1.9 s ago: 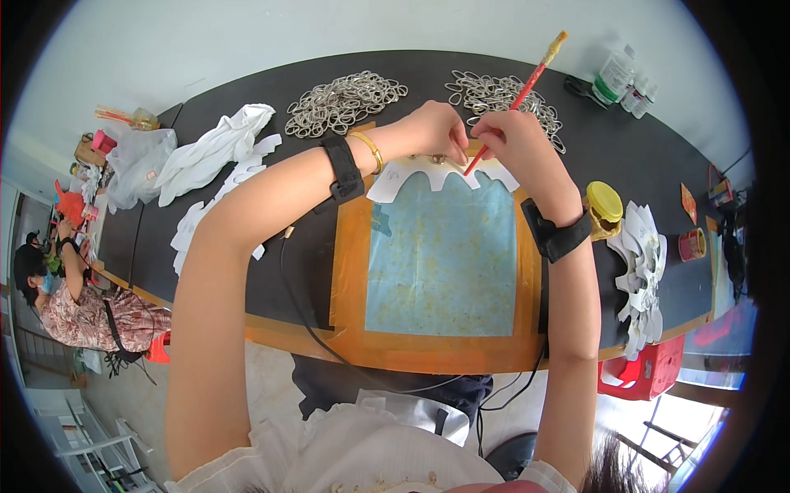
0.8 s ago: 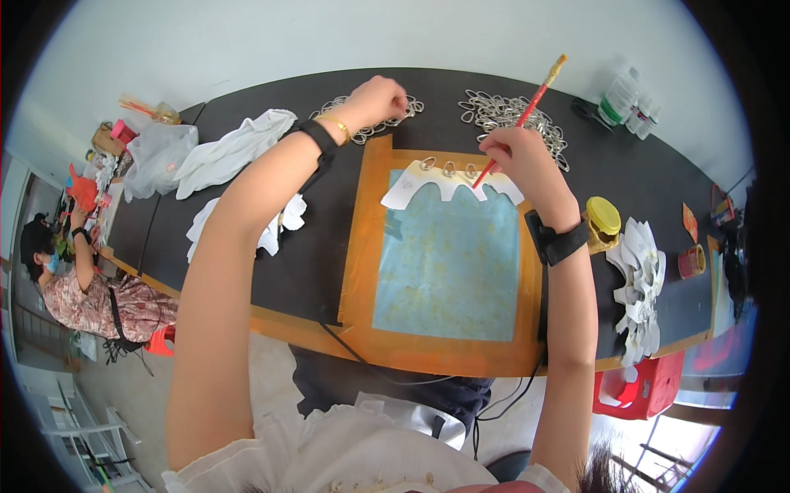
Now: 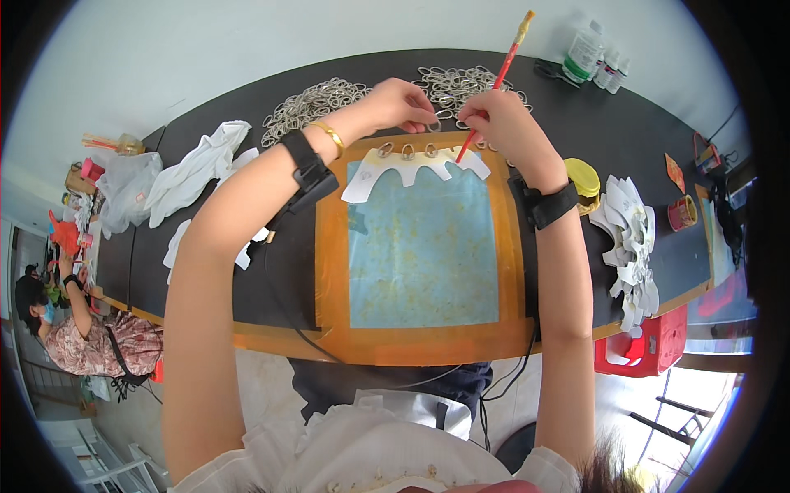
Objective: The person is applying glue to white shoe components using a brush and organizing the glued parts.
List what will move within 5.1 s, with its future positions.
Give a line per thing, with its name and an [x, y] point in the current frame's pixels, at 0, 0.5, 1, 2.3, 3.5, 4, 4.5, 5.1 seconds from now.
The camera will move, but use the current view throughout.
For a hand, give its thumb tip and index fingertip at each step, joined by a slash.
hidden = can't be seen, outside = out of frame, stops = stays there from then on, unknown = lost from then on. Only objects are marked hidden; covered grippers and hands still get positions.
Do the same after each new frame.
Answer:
red-handled glue brush: [496, 86] [494, 86] [492, 86] [499, 87] outside [556, 452] [705, 311] [689, 273]
white scalloped shoe piece: hidden hidden hidden [168, 217] [181, 170] [316, 179] [330, 200] [363, 250]
oval metal ring: [434, 124] [451, 146] stops
left hand: [437, 117]/[430, 119] [451, 141]/[443, 140] [449, 148]/[443, 138] [402, 120]/[394, 112] [219, 202]/[211, 197] [213, 206]/[201, 210] [205, 195]/[207, 198] [372, 230]/[373, 219]
right hand: [469, 117]/[465, 115] [469, 121]/[465, 119] [468, 117]/[464, 115] [473, 117]/[468, 115] [559, 492]/[526, 492] outside/[604, 423] unknown

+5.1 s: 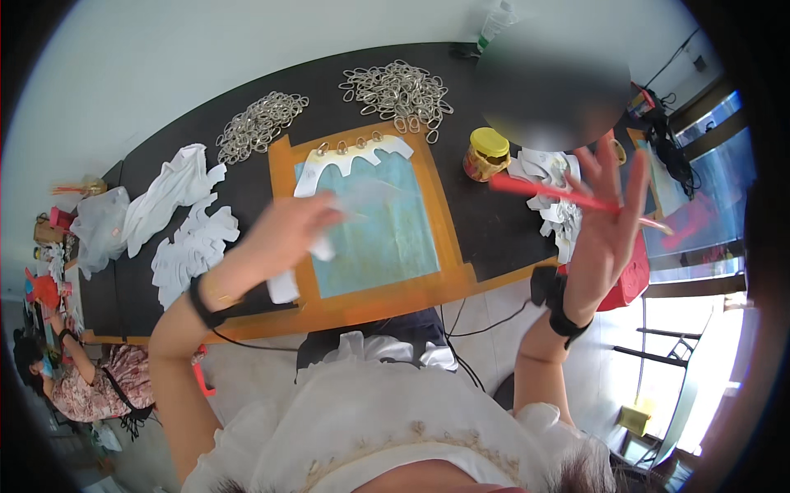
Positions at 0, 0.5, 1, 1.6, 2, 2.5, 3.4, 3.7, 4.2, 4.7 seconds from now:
red-handled glue brush: [583, 201] [601, 227] [558, 178] [561, 191] [555, 208] [544, 205] [595, 152] [538, 202] [400, 258] [403, 248]
white scalloped shoe piece: [318, 234] [335, 258] [335, 258] [335, 258] [335, 258] [335, 258] [335, 258] [335, 258] [379, 209] [381, 210]
left hand: [322, 216]/[322, 207] [469, 182]/[483, 120] [485, 181]/[500, 122] [486, 178]/[500, 121] [487, 178]/[500, 121] [485, 179]/[496, 118] [482, 186]/[483, 105] [371, 310]/[383, 268] [365, 293]/[352, 252] [366, 297]/[354, 255]
right hand: [603, 204]/[636, 150] [616, 213]/[593, 189] [543, 165]/[540, 168] [572, 186]/[557, 187] [550, 195]/[545, 194] [564, 210]/[553, 210] [592, 177]/[586, 165] [534, 213]/[527, 191] [406, 261]/[392, 251] [411, 253]/[399, 245]

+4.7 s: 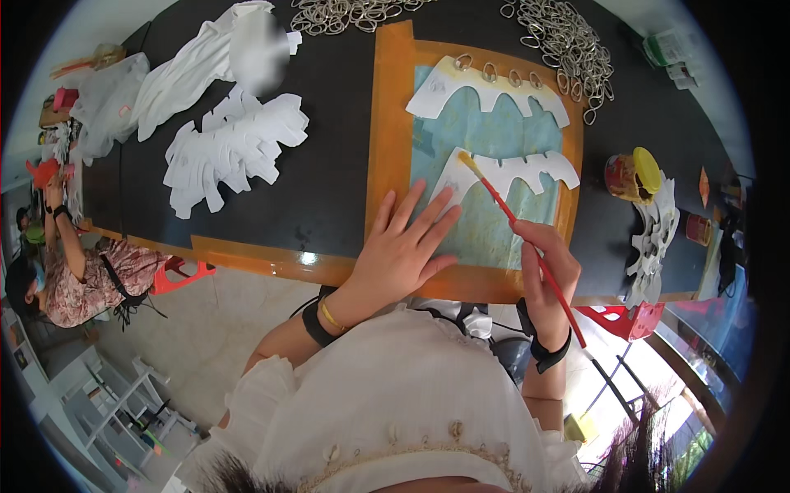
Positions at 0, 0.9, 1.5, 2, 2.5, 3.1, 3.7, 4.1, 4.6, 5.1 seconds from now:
red-handled glue brush: [525, 239] [529, 235] [528, 237] [542, 230] [540, 228] [497, 264] [519, 259] [507, 267] [509, 251] [520, 262]
right hand: [529, 248]/[524, 234] [530, 236]/[523, 223] [533, 240]/[526, 226] [534, 233]/[527, 218] [537, 229]/[528, 215] [502, 277]/[495, 257] [517, 260]/[514, 244] [507, 274]/[503, 259] [505, 255]/[501, 234] [520, 264]/[517, 251]

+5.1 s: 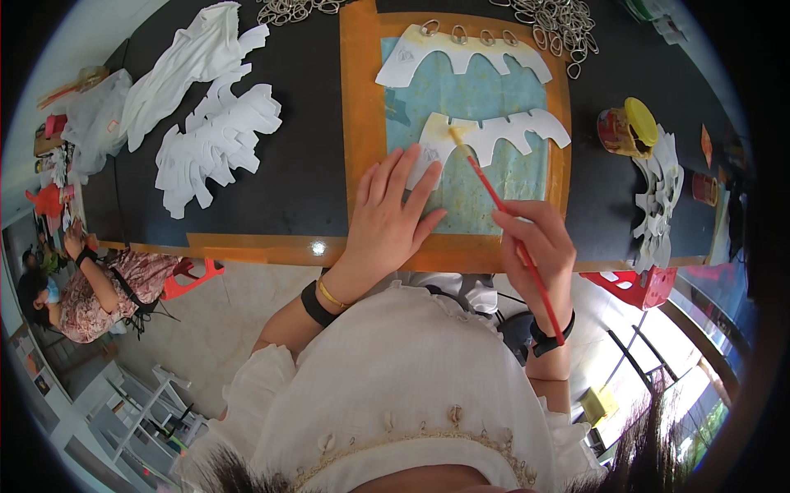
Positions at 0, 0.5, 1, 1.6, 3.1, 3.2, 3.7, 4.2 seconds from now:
red-handled glue brush: [512, 227] [514, 221] [527, 229] [528, 225] [570, 222] [598, 223] [692, 233] [684, 217]
right hand: [514, 230]/[507, 215] [511, 222]/[503, 208] [522, 233]/[519, 216] [534, 227]/[527, 214] [568, 220]/[563, 207] [600, 225]/[592, 212] [696, 224]/[687, 214] [694, 217]/[678, 207]

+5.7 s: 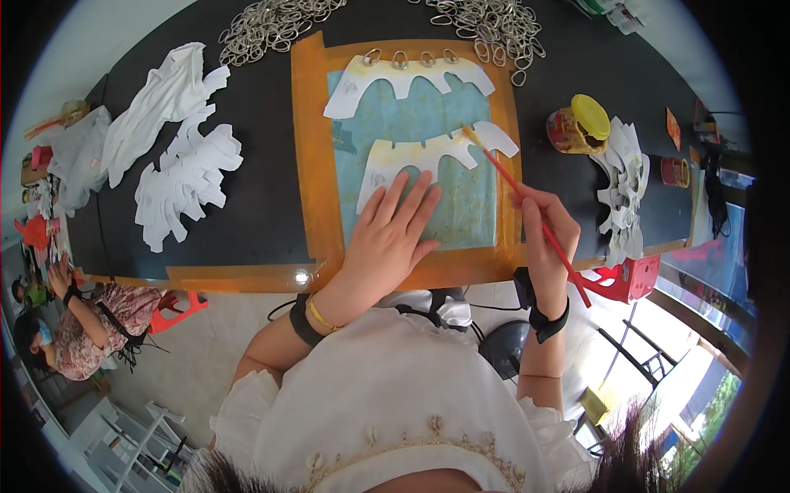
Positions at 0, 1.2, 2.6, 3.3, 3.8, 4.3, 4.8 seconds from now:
red-handled glue brush: [531, 207] [499, 222] [520, 218] [525, 219] [528, 209] stops
right hand: [528, 203]/[520, 194] [495, 214]/[489, 205] [522, 215]/[517, 203] [522, 231]/[512, 216] [527, 219]/[520, 204] [530, 211]/[524, 198] [530, 208]/[524, 196]

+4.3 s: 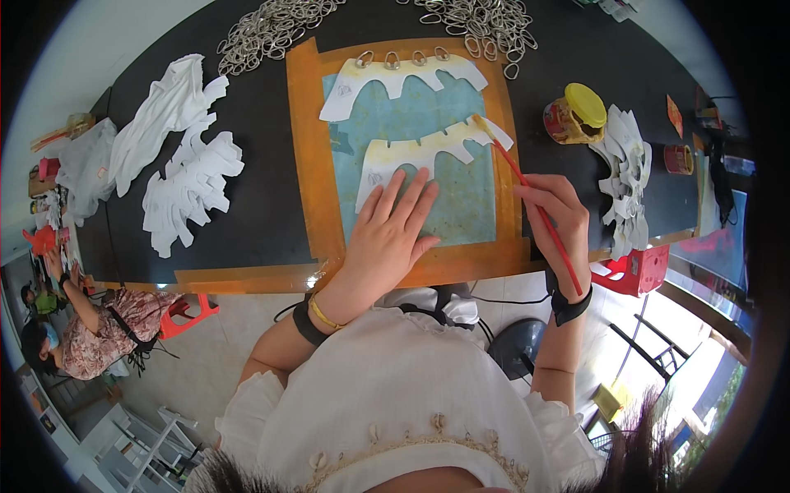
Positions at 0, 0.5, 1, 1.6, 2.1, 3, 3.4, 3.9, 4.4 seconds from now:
red-handled glue brush: [533, 198] [533, 199] [528, 211] [537, 206] [533, 216] [655, 189] [625, 188] [557, 193] [554, 188]
right hand: [529, 204]/[522, 191] [529, 201]/[522, 189] [523, 216]/[517, 206] [533, 204]/[526, 193] [539, 234]/[534, 217] [667, 184]/[652, 180] [657, 201]/[635, 192] [543, 184]/[539, 172] [540, 177]/[537, 167]

